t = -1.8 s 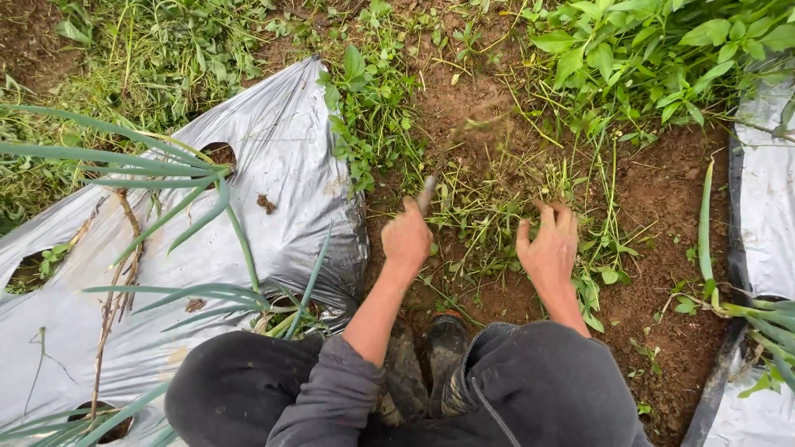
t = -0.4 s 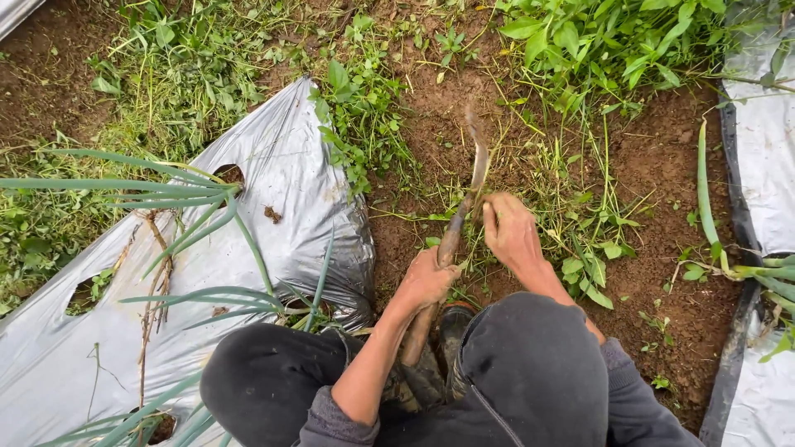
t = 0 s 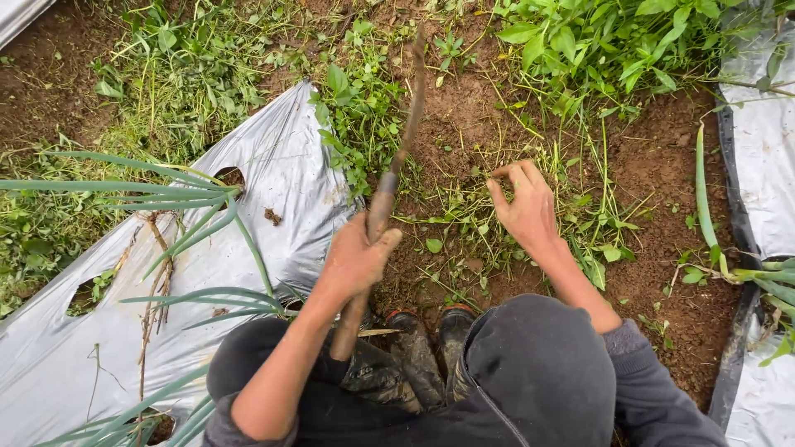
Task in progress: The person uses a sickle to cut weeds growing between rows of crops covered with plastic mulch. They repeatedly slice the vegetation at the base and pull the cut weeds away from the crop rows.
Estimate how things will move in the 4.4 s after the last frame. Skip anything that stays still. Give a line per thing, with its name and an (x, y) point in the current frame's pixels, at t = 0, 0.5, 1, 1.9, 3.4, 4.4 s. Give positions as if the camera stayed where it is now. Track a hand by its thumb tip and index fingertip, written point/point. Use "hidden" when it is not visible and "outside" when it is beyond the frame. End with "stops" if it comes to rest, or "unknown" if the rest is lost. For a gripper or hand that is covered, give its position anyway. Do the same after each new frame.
sickle with wooden handle: (386, 186) (227, 143) (298, 107) (258, 118) (429, 91) (409, 99)
left hand: (396, 234)/(390, 236) (295, 158)/(283, 180) (362, 121)/(352, 137) (312, 117)/(308, 137) (340, 203)/(320, 180) (343, 208)/(327, 184)
right hand: (490, 183)/(492, 178) (325, 131)/(312, 114) (374, 67)/(373, 54) (363, 113)/(378, 110) (427, 125)/(435, 134) (410, 132)/(419, 134)

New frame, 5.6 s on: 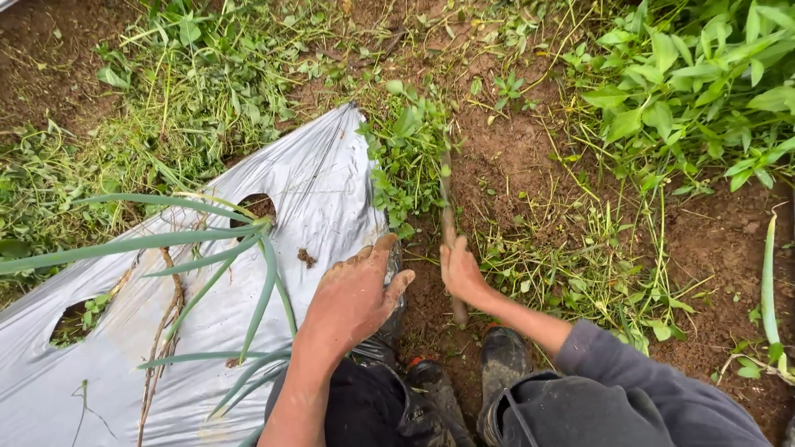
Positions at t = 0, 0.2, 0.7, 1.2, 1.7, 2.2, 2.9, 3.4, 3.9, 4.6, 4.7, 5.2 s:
sickle with wooden handle: (446, 205) (454, 212) (453, 227) (480, 164) (473, 175) (453, 201) (460, 244) (463, 240) (463, 236) (458, 199) (454, 232) (457, 198)
left hand: (409, 271)/(387, 236) (410, 269)/(388, 234) (418, 271)/(393, 235) (402, 273)/(378, 242) (409, 275)/(384, 243) (418, 273)/(393, 240) (414, 268)/(388, 250) (410, 272)/(381, 251) (410, 268)/(385, 245) (379, 253)/(360, 232) (368, 248)/(351, 227) (361, 245)/(344, 225)
right hand: (444, 243)/(447, 243) (454, 254)/(458, 255) (458, 268)/(462, 269) (477, 209)/(482, 212) (471, 215)/(476, 217) (454, 240)/(457, 244) (466, 288)/(470, 293) (460, 279)/(464, 284) (457, 270)/(464, 273) (444, 235)/(455, 236) (447, 263)/(454, 263) (443, 229)/(456, 230)

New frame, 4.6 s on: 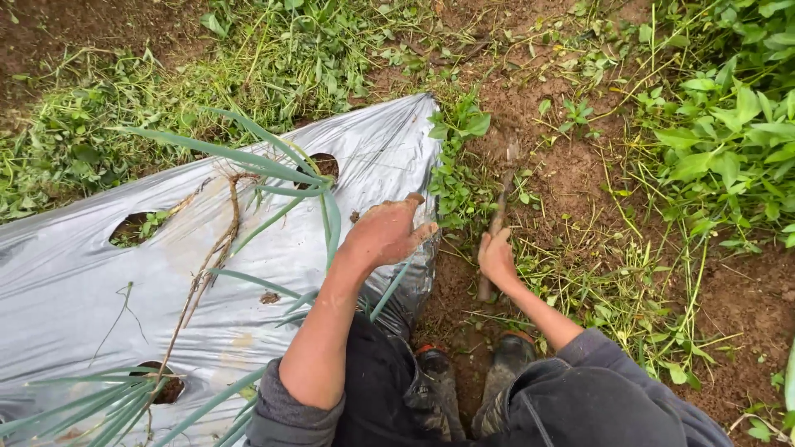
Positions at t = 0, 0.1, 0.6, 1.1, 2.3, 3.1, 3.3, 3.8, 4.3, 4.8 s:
sickle with wooden handle: (501, 206) (489, 237) (500, 205) (491, 218) (486, 174) (479, 174) (476, 169) (397, 117) (408, 127) (413, 140)
left hand: (434, 225)/(417, 205) (425, 219)/(409, 199) (420, 215)/(403, 196) (440, 217)/(422, 199) (440, 226)/(421, 205) (445, 216)/(425, 200) (443, 213)/(423, 200) (422, 157)/(408, 169) (417, 167)/(400, 173) (416, 175)/(402, 180)
right hand: (479, 237)/(488, 240) (475, 263)/(481, 266) (479, 231)/(490, 235) (477, 247)/(483, 249) (471, 224)/(487, 221) (471, 221)/(477, 228) (471, 201)/(474, 212) (433, 190)/(432, 179) (449, 122)/(462, 134) (454, 123)/(456, 151)

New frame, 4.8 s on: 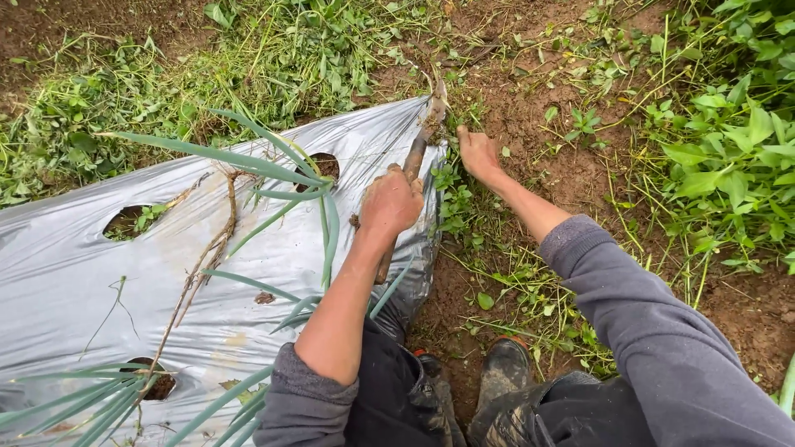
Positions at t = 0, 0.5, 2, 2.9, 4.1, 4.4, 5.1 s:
sickle with wooden handle: (417, 149) (430, 149) (405, 152) (412, 155) (409, 161) (419, 163) (400, 167)
small-leaved weed clump: (453, 201) (453, 201) (453, 201) (453, 201) (453, 201) (436, 191) (489, 230)
left hand: (419, 185)/(405, 189) (429, 186)/(413, 193) (402, 188)/(388, 197) (405, 187)/(390, 204) (406, 195)/(391, 203) (412, 197)/(396, 204) (393, 201)/(378, 209)
right hand: (460, 130)/(460, 158) (527, 216)/(542, 229) (456, 128)/(454, 136) (464, 115)/(466, 115) (484, 158)/(488, 173) (432, 197)/(433, 195) (494, 218)/(487, 247)

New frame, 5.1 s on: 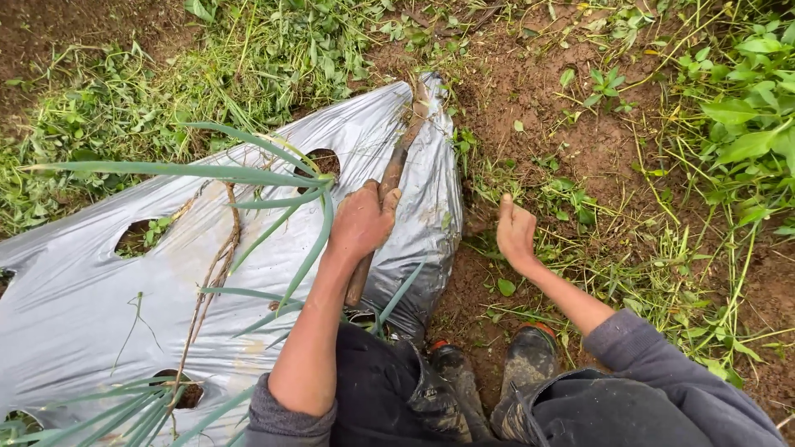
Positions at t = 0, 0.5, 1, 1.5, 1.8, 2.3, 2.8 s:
sickle with wooden handle: (399, 156) (415, 156) (418, 158) (420, 160) (419, 158) (428, 158) (427, 158)
small green weed sprig: (465, 143) (465, 143) (465, 143) (465, 143) (465, 143) (465, 143) (488, 135)
left hand: (394, 195)/(381, 203) (410, 195)/(395, 202) (413, 197)/(397, 203) (417, 199)/(399, 206) (415, 196)/(398, 201) (424, 200)/(404, 206) (424, 198)/(403, 204)
right hand: (508, 197)/(502, 229) (497, 188)/(504, 180) (522, 204)/(538, 187) (490, 172)/(491, 177) (525, 195)/(527, 200) (484, 183)/(490, 161) (473, 133)/(474, 137)

